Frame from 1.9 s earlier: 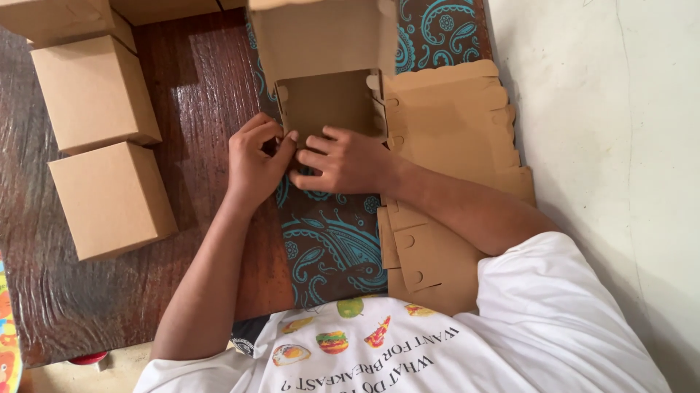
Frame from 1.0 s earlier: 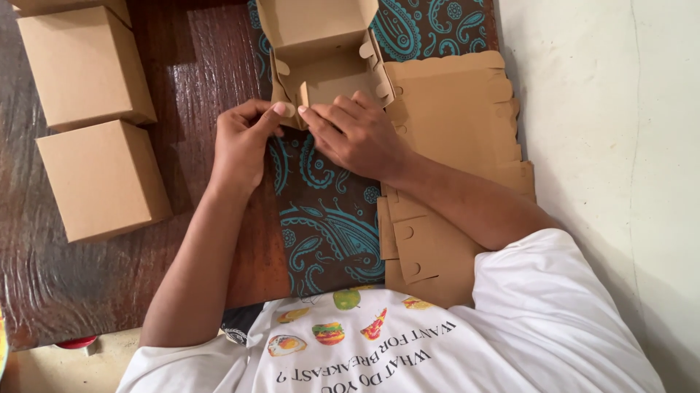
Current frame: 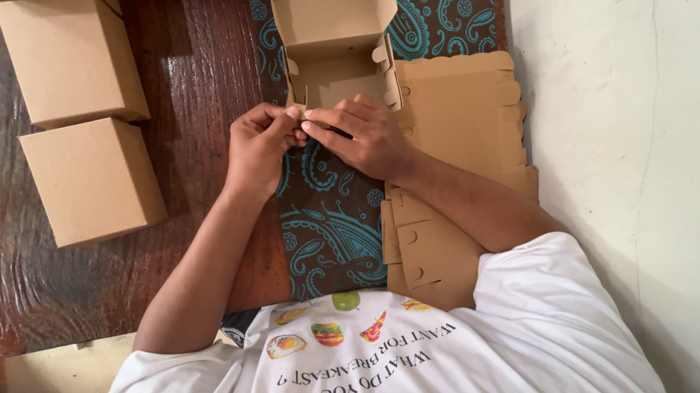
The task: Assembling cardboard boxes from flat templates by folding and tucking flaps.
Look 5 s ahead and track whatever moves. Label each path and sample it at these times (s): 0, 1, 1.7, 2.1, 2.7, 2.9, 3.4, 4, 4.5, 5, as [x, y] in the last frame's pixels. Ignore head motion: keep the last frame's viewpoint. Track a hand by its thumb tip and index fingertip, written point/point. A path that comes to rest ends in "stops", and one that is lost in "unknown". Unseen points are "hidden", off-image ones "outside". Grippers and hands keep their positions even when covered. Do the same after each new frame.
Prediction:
brown cardboard box with scalloped lid: [339, 59] [343, 60] [345, 61] [347, 61] [333, 63] [322, 63] [315, 66] [316, 65] [323, 72] [323, 72]
left hand: [295, 112]/[297, 120] [291, 112]/[293, 117] [293, 114]/[295, 118] [301, 116]/[304, 121] [295, 111]/[297, 119] [290, 108]/[290, 125] [269, 89]/[253, 111] [266, 67]/[260, 54] [275, 78]/[268, 68] [275, 78]/[268, 67]
right hand: [315, 128]/[304, 125] [321, 128]/[320, 120] [332, 137]/[311, 125] [330, 140]/[311, 129] [327, 141]/[299, 122] [321, 152]/[293, 124] [398, 30]/[380, 30] [365, 53]/[367, 51] [357, 64]/[384, 78] [367, 70]/[391, 78]

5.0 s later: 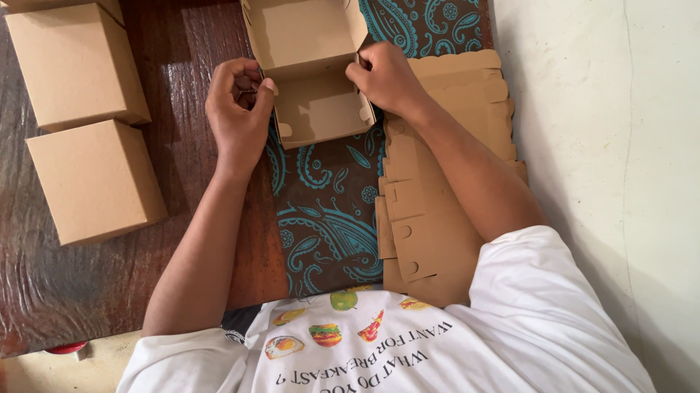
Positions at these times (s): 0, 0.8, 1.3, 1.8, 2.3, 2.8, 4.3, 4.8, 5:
brown cardboard box with scalloped lid: [313, 74] [314, 73] [310, 67] [308, 68] [308, 62] [316, 60] [313, 61] [310, 61] [309, 67]
left hand: [267, 81]/[260, 70] [254, 64]/[254, 67] [255, 69]/[237, 49] [247, 82]/[242, 43] [273, 101]/[235, 34] [265, 105]/[242, 35] [280, 93]/[246, 42] [288, 102]/[247, 52] [283, 103]/[253, 54]
right hand: [356, 73]/[379, 79] [375, 27]/[373, 35] [369, 46]/[369, 8] [362, 48]/[361, 7] [362, 58]/[358, 18] [376, 42]/[369, 9] [379, 47]/[361, 11] [363, 54]/[354, 17] [362, 56]/[347, 31]

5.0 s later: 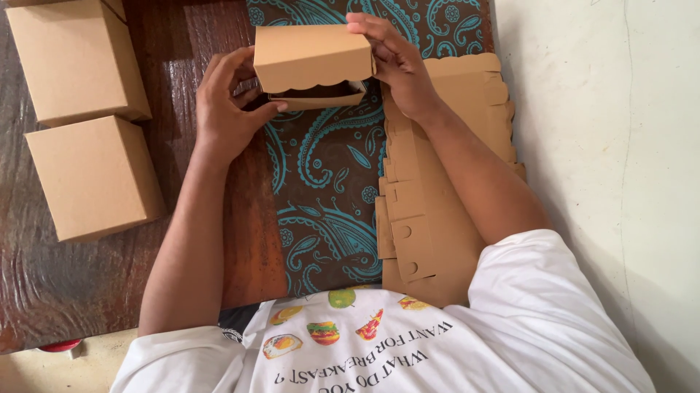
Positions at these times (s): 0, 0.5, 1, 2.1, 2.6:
left hand: [286, 101]/[256, 52] [272, 97]/[259, 49] [288, 111]/[271, 64] [288, 92]/[272, 67] [340, 133]/[354, 71]
right hand: [366, 56]/[352, 30] [365, 65]/[350, 45] [378, 68]/[350, 52] [352, 61]/[348, 50] [358, 50]/[348, 48]

